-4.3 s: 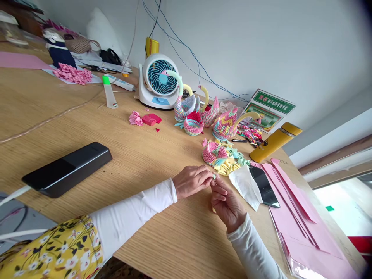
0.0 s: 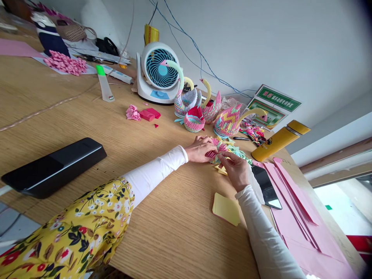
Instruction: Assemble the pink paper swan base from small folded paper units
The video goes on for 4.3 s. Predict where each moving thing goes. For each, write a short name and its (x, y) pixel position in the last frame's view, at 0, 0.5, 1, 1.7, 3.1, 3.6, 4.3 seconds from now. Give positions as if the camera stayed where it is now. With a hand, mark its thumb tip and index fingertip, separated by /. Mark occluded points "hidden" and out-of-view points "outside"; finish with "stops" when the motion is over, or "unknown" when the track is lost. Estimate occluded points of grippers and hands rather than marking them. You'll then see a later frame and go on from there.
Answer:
pink multicolored origami swan base: (217, 150) (216, 150) (216, 151) (216, 151) (207, 160) (205, 162) (205, 163)
right hand: (219, 155)/(218, 154) (217, 156)/(216, 155) (216, 159)/(216, 155) (217, 160)/(215, 151) (220, 153)/(219, 160) (220, 154)/(215, 159) (215, 159)/(211, 164)

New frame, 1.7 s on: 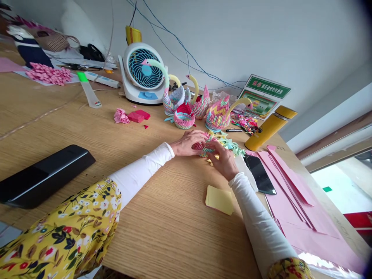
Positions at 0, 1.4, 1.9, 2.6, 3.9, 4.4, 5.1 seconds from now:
pink multicolored origami swan base: (206, 145) (195, 155) (193, 156) (192, 158) (192, 155) (190, 152) (190, 153)
left hand: (205, 154)/(206, 147) (200, 166)/(189, 142) (200, 168)/(191, 144) (200, 168)/(190, 145) (199, 170)/(188, 143) stops
right hand: (207, 154)/(205, 145) (205, 146)/(206, 153) (204, 147)/(202, 152) (200, 152)/(198, 158) (195, 160)/(201, 162) (201, 153)/(195, 157) (199, 154)/(196, 159)

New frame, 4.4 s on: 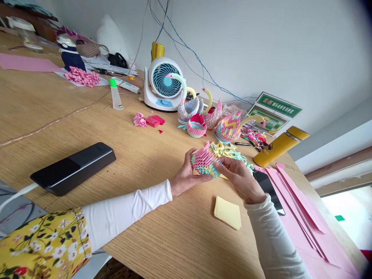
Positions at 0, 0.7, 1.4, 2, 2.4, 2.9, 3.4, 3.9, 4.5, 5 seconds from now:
left hand: (213, 177)/(200, 150) (213, 178)/(201, 152) (204, 181)/(207, 164) (203, 178)/(203, 174) (202, 180)/(204, 171) (203, 180)/(204, 173) (203, 181)/(203, 149) (203, 180)/(203, 148) (204, 169)/(203, 152) (205, 175)/(202, 153)
right hand: (217, 163)/(210, 166) (215, 164)/(209, 168) (205, 178)/(203, 171) (205, 178)/(203, 173) (206, 177)/(204, 173) (206, 177)/(204, 172) (206, 177)/(203, 170) (207, 177)/(203, 169) (212, 173)/(212, 163) (213, 171)/(211, 165)

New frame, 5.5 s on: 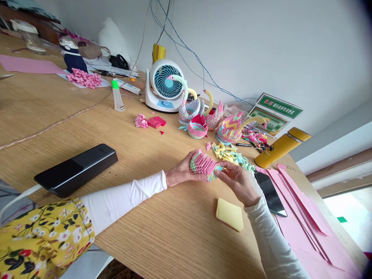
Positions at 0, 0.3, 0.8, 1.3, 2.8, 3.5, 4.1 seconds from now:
left hand: (208, 179)/(205, 156) (209, 179)/(206, 158) (209, 180)/(207, 157) (208, 178)/(207, 158) (209, 180)/(207, 157) (206, 178)/(198, 146) (206, 177)/(197, 148)

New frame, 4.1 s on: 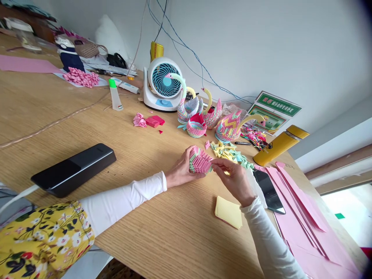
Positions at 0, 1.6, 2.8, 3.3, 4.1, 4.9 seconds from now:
pink multicolored origami swan base: (201, 161) (208, 160) (210, 164) stops
left hand: (205, 176)/(196, 147) (214, 162)/(210, 157) (213, 170)/(210, 160) (213, 171)/(207, 156) stops
right hand: (213, 166)/(210, 164) (222, 162)/(219, 154) (223, 163)/(218, 162) stops

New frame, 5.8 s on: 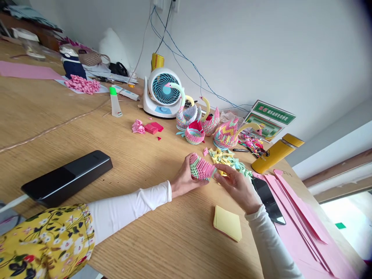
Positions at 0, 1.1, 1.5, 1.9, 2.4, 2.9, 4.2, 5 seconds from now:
left hand: (209, 182)/(197, 154) (201, 162)/(201, 156) (201, 162)/(201, 157) (204, 165)/(201, 158) (206, 170)/(200, 156) (209, 173)/(201, 158) (210, 181)/(202, 157) (206, 185)/(204, 157)
right hand: (216, 174)/(212, 167) (216, 177)/(216, 165) (215, 177)/(214, 166) (214, 178)/(214, 166) (213, 177)/(213, 166) (213, 177)/(212, 166) (213, 178)/(212, 167) (211, 182)/(208, 177)

